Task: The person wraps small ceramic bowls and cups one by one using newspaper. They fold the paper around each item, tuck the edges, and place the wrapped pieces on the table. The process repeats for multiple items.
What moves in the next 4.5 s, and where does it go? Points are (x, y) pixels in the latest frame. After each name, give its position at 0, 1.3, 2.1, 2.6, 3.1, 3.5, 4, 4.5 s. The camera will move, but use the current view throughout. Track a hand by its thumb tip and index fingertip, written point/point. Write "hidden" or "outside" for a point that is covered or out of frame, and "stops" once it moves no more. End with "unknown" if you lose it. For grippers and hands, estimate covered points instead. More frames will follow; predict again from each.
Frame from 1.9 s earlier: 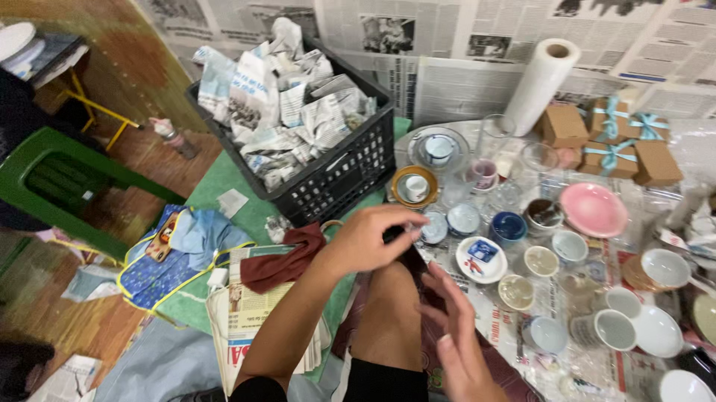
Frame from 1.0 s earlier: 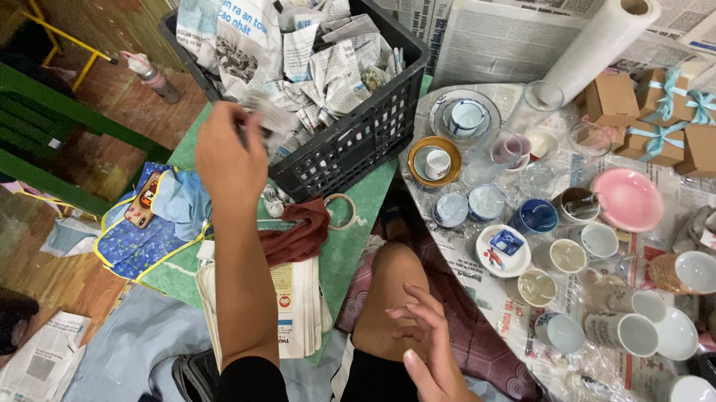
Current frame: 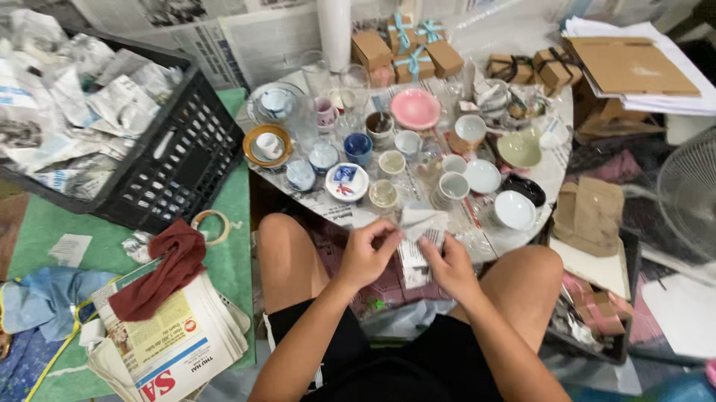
newspaper sheet with blue headline: (418, 246) (404, 251) (407, 243) (389, 233) (422, 245) (414, 225) (401, 226) (375, 277)
left hand: (402, 235)/(398, 235) (379, 230)/(374, 230) (379, 229)/(383, 235) (360, 230)/(360, 238) (410, 249)/(398, 250) (397, 235)/(391, 235) (344, 217)/(352, 214) (309, 243)/(309, 244)
right hand: (423, 241)/(419, 239) (442, 239)/(439, 236) (442, 237)/(446, 226) (412, 257)/(402, 241) (423, 267)/(427, 230) (428, 236)/(435, 233) (456, 225)/(458, 226) (454, 227)/(456, 224)

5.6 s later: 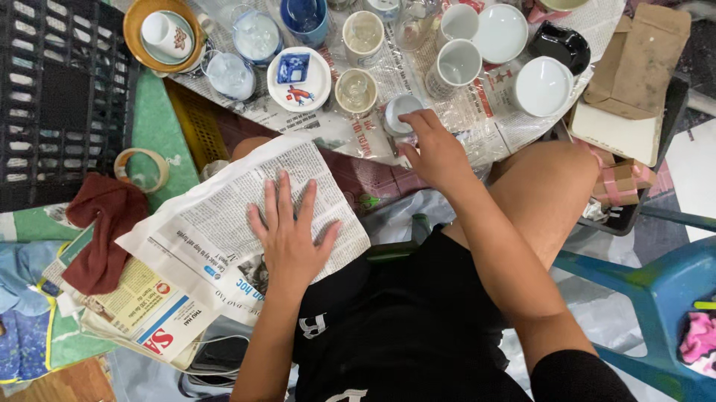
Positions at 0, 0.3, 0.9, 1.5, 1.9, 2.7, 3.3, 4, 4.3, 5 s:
newspaper sheet with blue headline: (241, 229) (245, 227) (250, 224) (272, 246) (275, 245) (318, 239) (314, 243) (289, 281) (297, 273) (288, 275)
small blue and white cup: (403, 114) (402, 108) (388, 123) (266, 253) (265, 255) (284, 260) hidden hidden hidden hidden
left hand: (339, 224)/(314, 182) (348, 228)/(324, 185) (339, 249)/(322, 209) (365, 266)/(358, 250) (257, 283)/(224, 279) (292, 286)/(283, 266) (308, 269)/(276, 243) (266, 257)/(265, 220) (268, 246)/(274, 215) (282, 253)/(279, 225)
right hand: (401, 148)/(401, 118) (397, 135)/(397, 126) (404, 136)/(404, 124) (313, 255)/(288, 251) (312, 257)/(286, 256) (313, 268)/(301, 263) (337, 199)/(335, 198) (293, 302)/(278, 250) (326, 297)/(325, 231) (312, 306)/(288, 264)

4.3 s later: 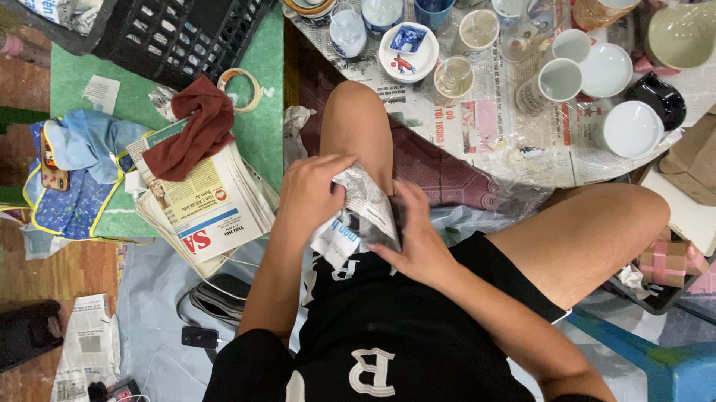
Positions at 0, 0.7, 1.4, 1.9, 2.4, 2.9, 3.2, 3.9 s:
newspaper sheet with blue headline: (356, 214) (354, 213) (340, 203) (341, 202) (341, 198) (341, 185) (342, 186) (364, 186)
left hand: (339, 182)/(356, 156) (350, 192)/(359, 165) (308, 211)/(314, 195) (327, 195)/(321, 185) (330, 197)/(335, 192) (337, 218)/(332, 201) (337, 206)/(331, 203) (368, 224)/(365, 206)
right hand: (371, 246)/(394, 186) (359, 247)/(354, 202) (368, 224)/(346, 190) (353, 239)/(347, 202) (366, 221)/(338, 210) (354, 213)/(339, 196) (355, 224)/(338, 199) (385, 221)/(377, 208)

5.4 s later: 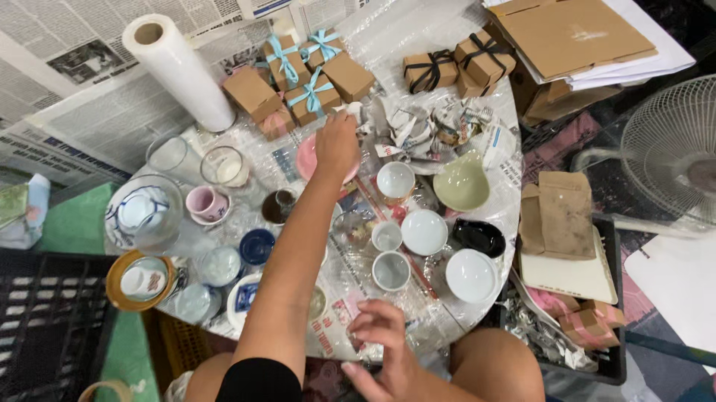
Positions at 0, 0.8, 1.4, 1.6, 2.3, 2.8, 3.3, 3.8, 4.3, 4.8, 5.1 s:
left hand: (354, 140)/(354, 127) (374, 168)/(373, 140) outside outside outside outside outside outside outside outside outside
right hand: (348, 362)/(363, 333) (349, 335)/(356, 308) outside outside outside outside outside outside outside outside outside

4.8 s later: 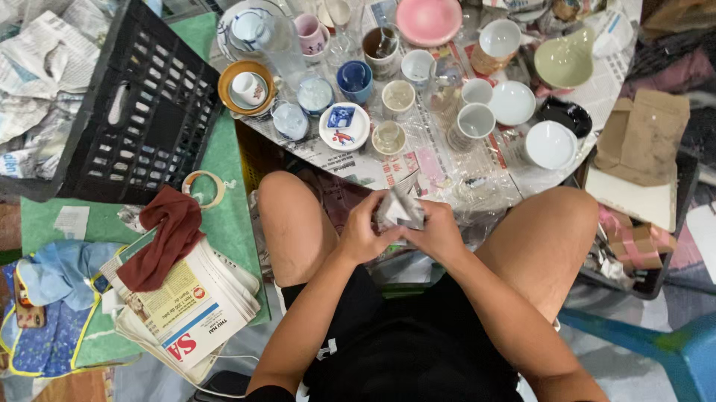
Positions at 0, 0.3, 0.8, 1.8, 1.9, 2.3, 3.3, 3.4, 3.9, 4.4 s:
newspaper sheet with light blue panel: (399, 208) (395, 208) (411, 202) (318, 274) (318, 273) (335, 240) (327, 236) (329, 237) (337, 244) (318, 261)
small white bowl: (550, 145) (550, 145) (550, 145) (550, 145) (550, 145) (550, 145) (521, 147) (520, 148) (481, 145) (331, 232)
left hand: (404, 227)/(392, 195) (389, 220)/(390, 205) (363, 201)/(351, 175) (299, 265)/(289, 277) (305, 263)/(296, 271) (373, 253)/(369, 213) (372, 246)/(369, 218) (371, 248)/(369, 220) (382, 265)/(360, 219) (324, 276)/(310, 251)
right hand: (397, 228)/(401, 210) (390, 242)/(397, 219) (499, 168)/(466, 154) (352, 249)/(351, 229) (351, 247)/(350, 226) (395, 193)/(402, 147) (509, 177)/(525, 113) (510, 176)/(525, 114) (458, 172)/(481, 101) (332, 263)/(303, 209)

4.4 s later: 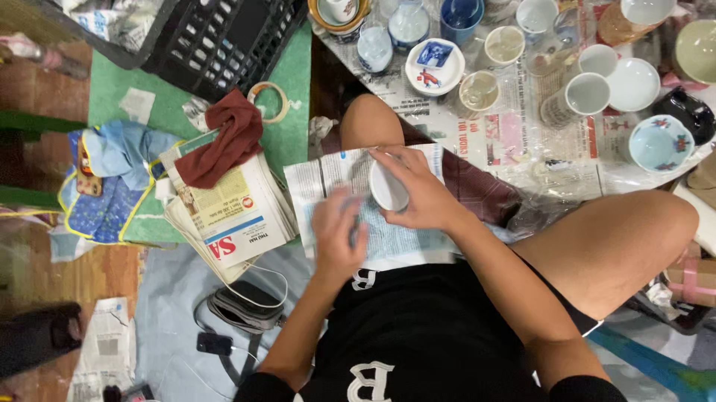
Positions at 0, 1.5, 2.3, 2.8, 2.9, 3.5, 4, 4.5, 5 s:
newspaper sheet with light blue panel: (369, 210) (394, 208) (350, 220) (359, 224) (363, 225) (367, 226) (358, 225) (363, 218) (355, 214)
small white bowl: (389, 184) (365, 205) hidden hidden hidden hidden hidden hidden hidden
left hand: (364, 227)/(359, 197) (353, 227)/(359, 209) (354, 180)/(341, 151) (354, 204)/(365, 189) (357, 209)/(363, 188) (359, 207)/(362, 185) (359, 209)/(362, 184) (349, 206)/(369, 192) (359, 216)/(357, 181)
right hand: (382, 216)/(370, 151) (421, 167)/(430, 153) (359, 247)/(360, 205) (361, 250)/(364, 207) (367, 246)/(364, 208) (404, 232)/(391, 228) (385, 225)/(379, 217) (384, 210)/(384, 190) (369, 241)/(360, 197)

